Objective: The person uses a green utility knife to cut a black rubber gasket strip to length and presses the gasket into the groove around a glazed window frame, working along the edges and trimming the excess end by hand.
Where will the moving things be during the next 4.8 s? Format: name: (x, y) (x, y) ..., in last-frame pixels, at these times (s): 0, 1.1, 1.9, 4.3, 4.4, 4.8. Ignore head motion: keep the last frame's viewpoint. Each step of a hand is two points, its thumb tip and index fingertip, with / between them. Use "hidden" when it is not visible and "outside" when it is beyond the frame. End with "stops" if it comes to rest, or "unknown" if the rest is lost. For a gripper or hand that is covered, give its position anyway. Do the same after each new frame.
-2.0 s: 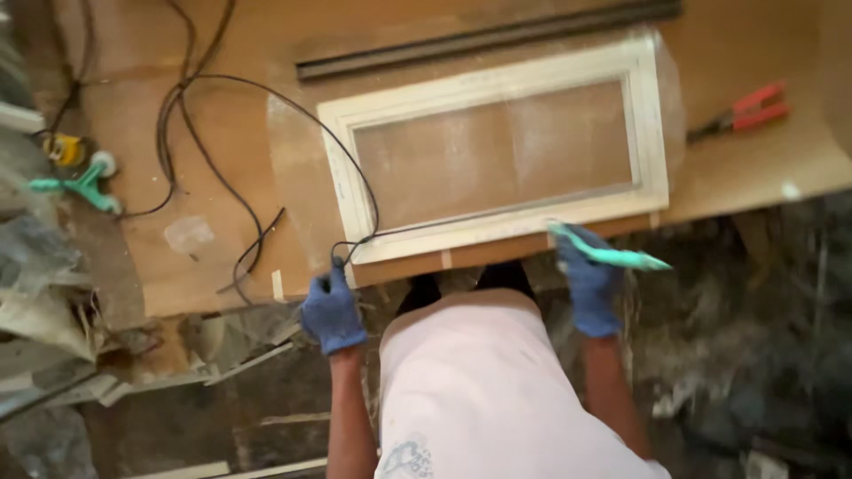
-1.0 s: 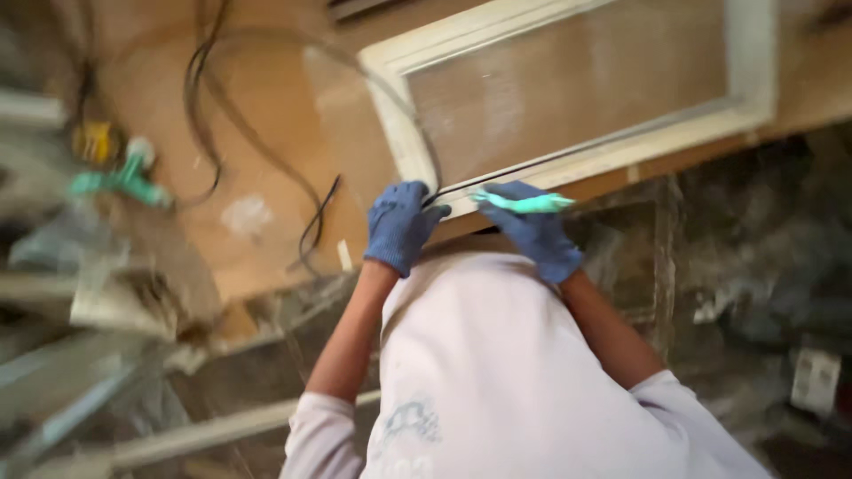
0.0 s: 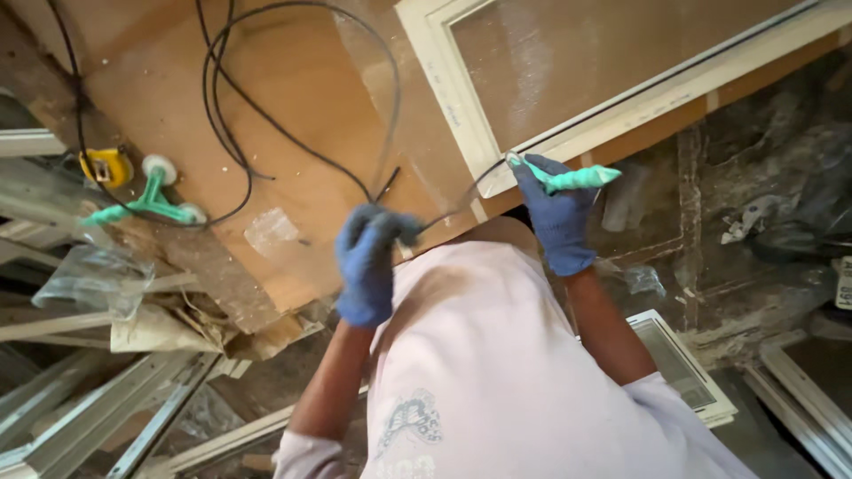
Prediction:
green spline roller tool: (564, 180) (547, 150) (547, 121) hidden outside (591, 160)
black rubber gasket strip: (446, 213) (497, 156) (506, 157) (470, 166) (462, 173) (479, 157)
left hand: (385, 223)/(396, 228) (486, 203)/(487, 180) (488, 202)/(495, 178) (478, 197)/(487, 217) (464, 197)/(479, 214) (448, 179)/(463, 178)
right hand: (517, 167)/(525, 158) (505, 153)/(517, 151) (500, 136)/(510, 140) unknown

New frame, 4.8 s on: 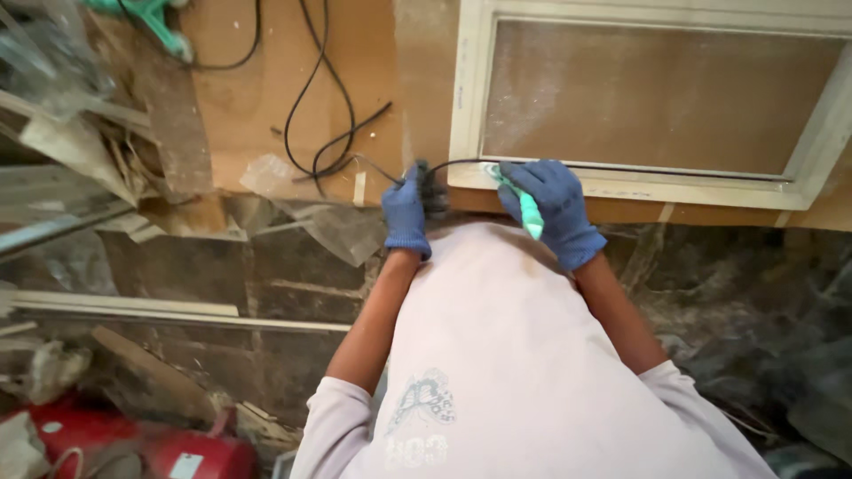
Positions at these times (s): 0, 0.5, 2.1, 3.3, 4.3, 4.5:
green spline roller tool: (524, 206) (507, 200) (503, 212) (504, 213) (514, 173) (508, 177)
black rubber gasket strip: (450, 162) (449, 173) (467, 106) (515, 126) (498, 99) (499, 78)
left hand: (415, 165)/(428, 173) (408, 190)/(414, 183) (509, 12)/(460, 1) (503, 154)/(494, 146) (513, 90)/(502, 89) (519, 41)/(511, 28)
right hand: (504, 183)/(504, 164) (491, 186)/(490, 165) (496, 192)/(497, 174) (485, 188)/(493, 184) (484, 160)/(487, 174) (483, 161)/(486, 175)

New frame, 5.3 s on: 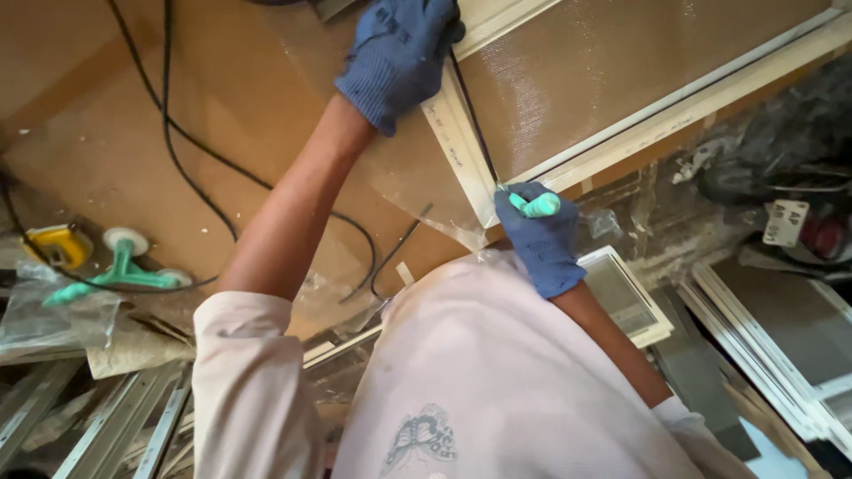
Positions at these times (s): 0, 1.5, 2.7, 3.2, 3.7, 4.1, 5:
green spline roller tool: (535, 205) (517, 111) (693, 154) (786, 120) outside hidden hidden
black rubber gasket strip: (473, 113) (460, 84) (429, 45) (473, 51) (586, 161) (841, 149) (818, 59)
white window frame: (639, 67) (639, 67) (639, 67) (778, 5) outside outside outside
translucent mesh sheet: (599, 67) (599, 67) (623, 22) outside outside outside outside
long dark metal bar: (335, 7) (335, 7) (335, 7) (335, 7) (335, 7) (335, 7) outside
left hand: (451, 32)/(448, 23) (458, 29)/(466, 10) (412, 149)/(416, 130) (503, 171)/(503, 162) (687, 210)/(696, 189) (686, 218)/(669, 201) (487, 207)/(476, 210)
right hand: (502, 192)/(507, 195) (466, 105)/(483, 117) (686, 111)/(668, 108) (779, 91)/(759, 87) outside outside outside

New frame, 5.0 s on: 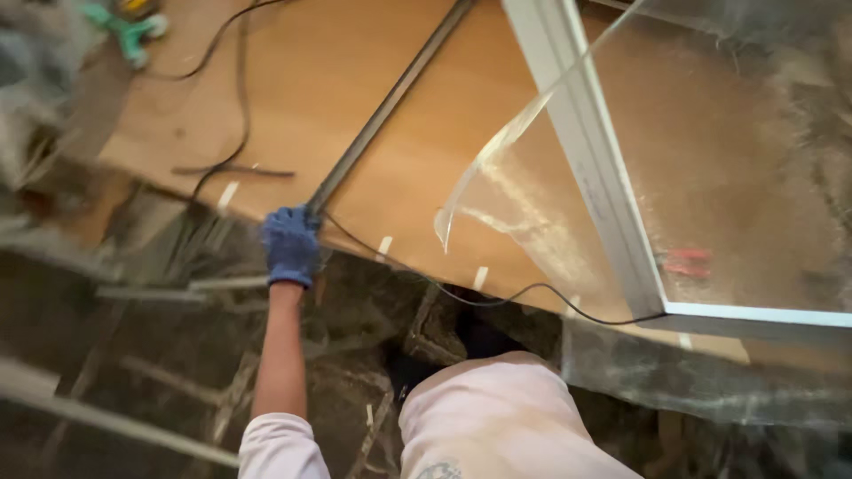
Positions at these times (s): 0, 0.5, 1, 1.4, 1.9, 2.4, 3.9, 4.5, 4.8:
green spline roller tool: hidden (656, 57) (527, 63) (581, 139) (636, 253) (607, 260) (633, 223) (625, 229) (625, 229)
black rubber gasket strip: (539, 286) (571, 287) (560, 272) (563, 272) (568, 272) (567, 255) (576, 280) stops
white window frame: (719, 160) (548, 113) (495, 152) (542, 203) stops
translucent mesh sheet: (686, 186) (534, 139) (488, 174) (520, 228) (520, 228) (520, 228) (524, 232) (529, 230) (523, 235)
long dark metal bar: (393, 101) (289, 103) (281, 120) hidden hidden hidden hidden hidden hidden
left hand: (317, 218)/(309, 212) (267, 242)/(254, 236) (528, 317)/(498, 288) (542, 320)/(520, 308) (584, 300)/(561, 284) (569, 265)/(560, 267) (519, 297)/(515, 294) (565, 274)/(558, 295) (550, 278)/(551, 292)
right hand: (651, 119)/(647, 130) (605, 67)/(596, 83) (495, 77)/(497, 87) (551, 176)/(542, 161) (620, 255)/(603, 250) (608, 252)/(583, 252) (603, 241)/(593, 231) (596, 249)/(587, 237) (599, 248)/(590, 237)

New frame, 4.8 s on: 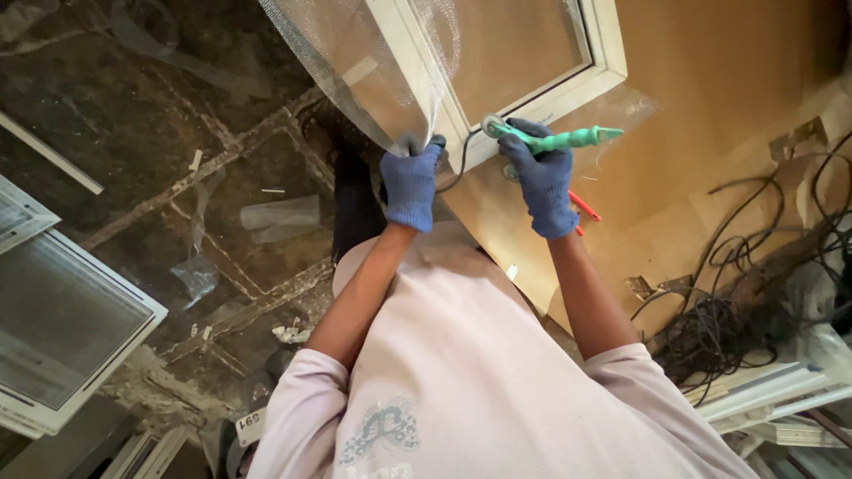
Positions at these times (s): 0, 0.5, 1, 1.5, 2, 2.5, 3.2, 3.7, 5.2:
green spline roller tool: (549, 140) (531, 126) (524, 118) (511, 108) (519, 112) (506, 86) (508, 102) (509, 90) (480, 180)
translucent mesh sheet: (446, 60) (445, 65) (445, 69) (431, 45) (431, 55) (426, 47) (442, 29) (436, 33) (465, 61)
left hand: (441, 137)/(431, 152) (445, 142)/(434, 149) (455, 146)/(440, 155) (443, 103)/(422, 113) (410, 113)/(404, 121) (410, 99)/(404, 99) (429, 66)/(409, 82) (419, 74)/(408, 89) (431, 138)/(439, 154)
right hand: (509, 140)/(512, 124) (488, 134)/(492, 126) (484, 131)/(490, 126) (477, 131)/(487, 129) (481, 133)/(488, 127) (467, 112)/(477, 109) (467, 117)/(478, 118) (465, 111)/(475, 111) (488, 152)/(489, 146)

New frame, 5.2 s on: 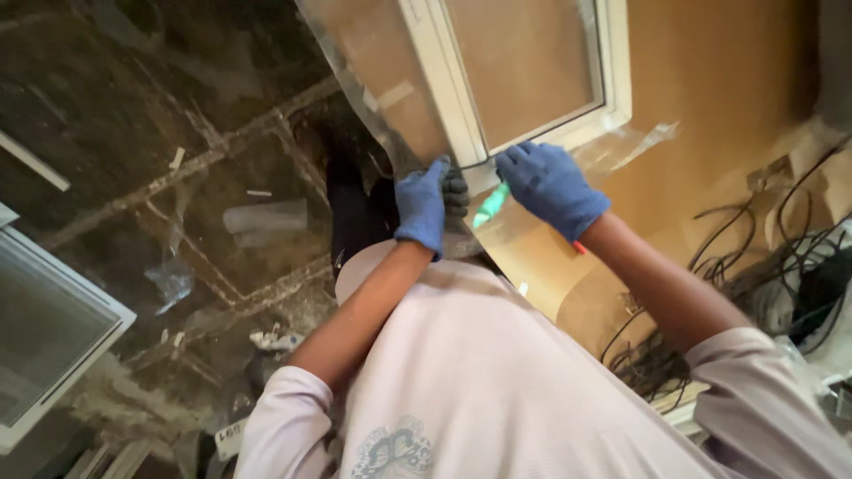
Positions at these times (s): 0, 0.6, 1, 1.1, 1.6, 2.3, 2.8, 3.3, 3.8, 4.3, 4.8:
green spline roller tool: (494, 201) (515, 200) (514, 185) (511, 184) (509, 173) (503, 155) (489, 140) (550, 172) (607, 148) (567, 103) (529, 101)
black rubber gasket strip: (473, 165) (475, 128) (479, 54) (490, 59) (475, 44) (491, 62) outside (469, 14) (439, 94) stops
translucent mesh sheet: (479, 87) (479, 87) (479, 87) (479, 87) (479, 87) (479, 87) (479, 87) (479, 87) (479, 87) (455, 34) (457, 21)
left hand: (446, 158)/(453, 173) (491, 163)/(487, 163) (470, 36)/(469, 30) (484, 44)/(482, 40) (481, 33)/(475, 30) (495, 43)/(507, 39) outside outside (277, 161)/(236, 152) (396, 94)/(381, 94) (426, 79)/(404, 82)
right hand: (503, 175)/(504, 169) (497, 190)/(502, 174) (489, 178)/(496, 172) (486, 177)/(494, 173) (483, 169)/(492, 175) (473, 147)/(484, 147) (464, 133)/(475, 134) (511, 172)/(511, 173) (561, 147)/(556, 128) (517, 94)/(516, 80) (482, 101)/(486, 94)

